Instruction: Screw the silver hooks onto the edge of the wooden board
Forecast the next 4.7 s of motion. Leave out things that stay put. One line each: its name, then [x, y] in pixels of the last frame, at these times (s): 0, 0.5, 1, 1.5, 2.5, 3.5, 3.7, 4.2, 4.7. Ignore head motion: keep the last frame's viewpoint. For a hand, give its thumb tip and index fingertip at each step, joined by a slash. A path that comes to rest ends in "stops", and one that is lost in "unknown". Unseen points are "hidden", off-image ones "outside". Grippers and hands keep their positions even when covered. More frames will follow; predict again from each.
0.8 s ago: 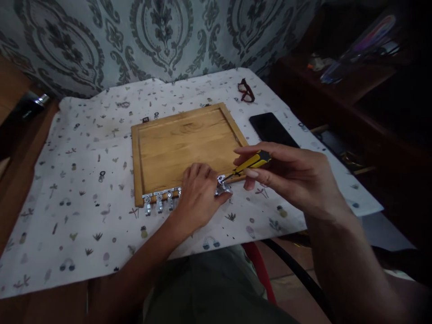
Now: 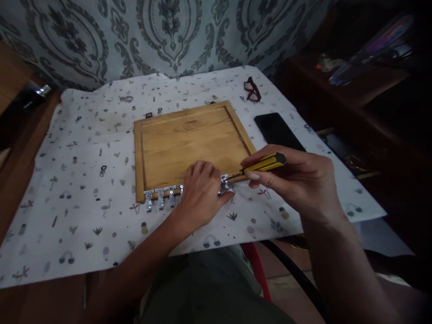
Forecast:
yellow and black screwdriver: [255, 168] [259, 167] [263, 166] [259, 166] [271, 166] [258, 169] [262, 167] [259, 172] [259, 169]
right hand: [242, 173]/[245, 164] [237, 169]/[254, 168] [246, 163]/[257, 164] [238, 168]/[253, 168] [246, 165]/[253, 163] [233, 174]/[247, 171] [241, 168]/[249, 162] [249, 173]/[254, 162] [248, 170]/[253, 158]

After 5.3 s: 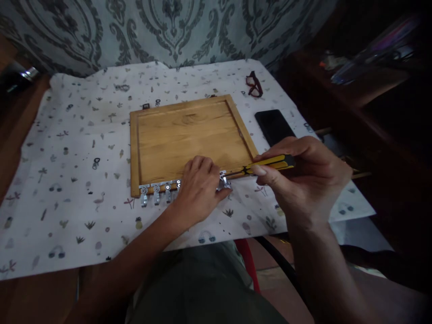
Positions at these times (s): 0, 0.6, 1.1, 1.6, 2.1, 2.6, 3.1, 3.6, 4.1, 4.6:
yellow and black screwdriver: [261, 167] [263, 164] [261, 162] [256, 161] [256, 162] [253, 161] [259, 163] [268, 164] [258, 167] [254, 166]
right hand: [241, 166]/[266, 165] [251, 156]/[262, 156] [252, 152]/[260, 154] [241, 157]/[249, 155] [239, 166]/[252, 162] [237, 166]/[243, 160] [245, 159]/[252, 160] [260, 158]/[260, 161] [240, 166]/[252, 166] [237, 171]/[245, 166]

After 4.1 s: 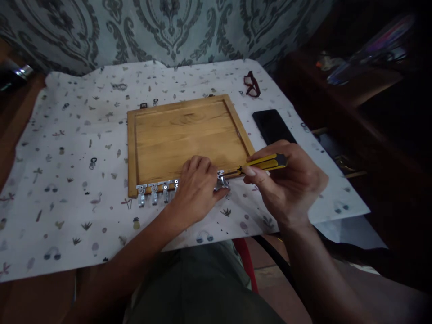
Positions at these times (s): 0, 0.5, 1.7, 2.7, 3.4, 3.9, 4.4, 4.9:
yellow and black screwdriver: [255, 167] [251, 166] [268, 159] [250, 168] [270, 168] [260, 166] [255, 164] [252, 164]
right hand: [237, 166]/[249, 165] [234, 170]/[242, 166] [249, 154]/[257, 156] [239, 172]/[236, 161] [249, 159]/[268, 167] [244, 159]/[263, 168] [232, 165]/[245, 163] [229, 167]/[245, 170]

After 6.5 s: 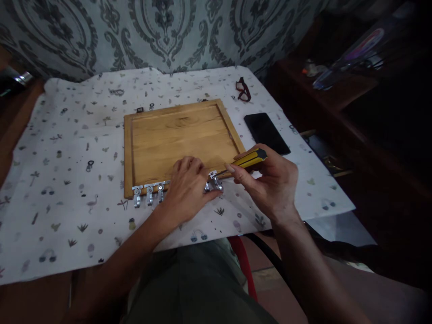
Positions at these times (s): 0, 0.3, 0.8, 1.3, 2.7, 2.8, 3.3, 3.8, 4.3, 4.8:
right hand: [222, 162]/[240, 169] [221, 164]/[240, 170] [222, 164]/[241, 170] [223, 165]/[242, 172] [247, 166]/[240, 147] [245, 164]/[239, 148] [241, 159]/[245, 149] [244, 152]/[249, 146] [240, 149]/[244, 145] [230, 152]/[237, 150]

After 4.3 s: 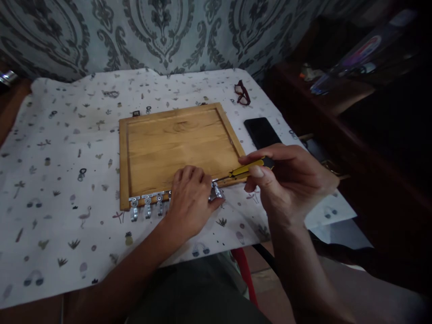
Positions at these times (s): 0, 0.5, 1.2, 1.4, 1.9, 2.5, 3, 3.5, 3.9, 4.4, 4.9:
yellow and black screwdriver: [244, 171] [243, 173] [243, 171] [243, 173] [243, 173] [257, 177] [258, 181] [247, 178] [242, 177] [245, 177] [246, 177]
right hand: [247, 163]/[251, 159] [236, 167]/[243, 164] [246, 167]/[239, 162] [243, 169]/[240, 165] [237, 165]/[250, 170] [261, 170]/[274, 169] [259, 171]/[274, 173] [247, 169]/[257, 171] [240, 175]/[232, 157] [239, 182]/[233, 172] [231, 180]/[245, 175]

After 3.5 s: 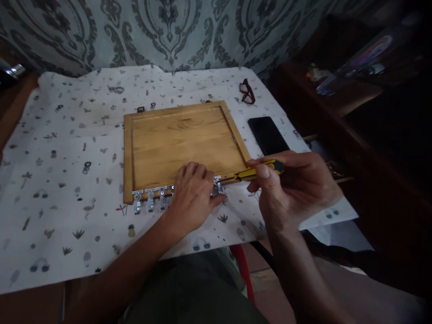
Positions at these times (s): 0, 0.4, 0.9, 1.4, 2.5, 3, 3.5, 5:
yellow and black screwdriver: [252, 173] [247, 171] [249, 172] [251, 173] [252, 170] [256, 165] [252, 164] [251, 165]
right hand: [252, 163]/[262, 166] [245, 169]/[237, 151] [244, 175]/[238, 166] [235, 174]/[249, 170] [243, 179]/[252, 167] [252, 170]/[265, 158] [242, 168]/[256, 152] [239, 169]/[242, 158]

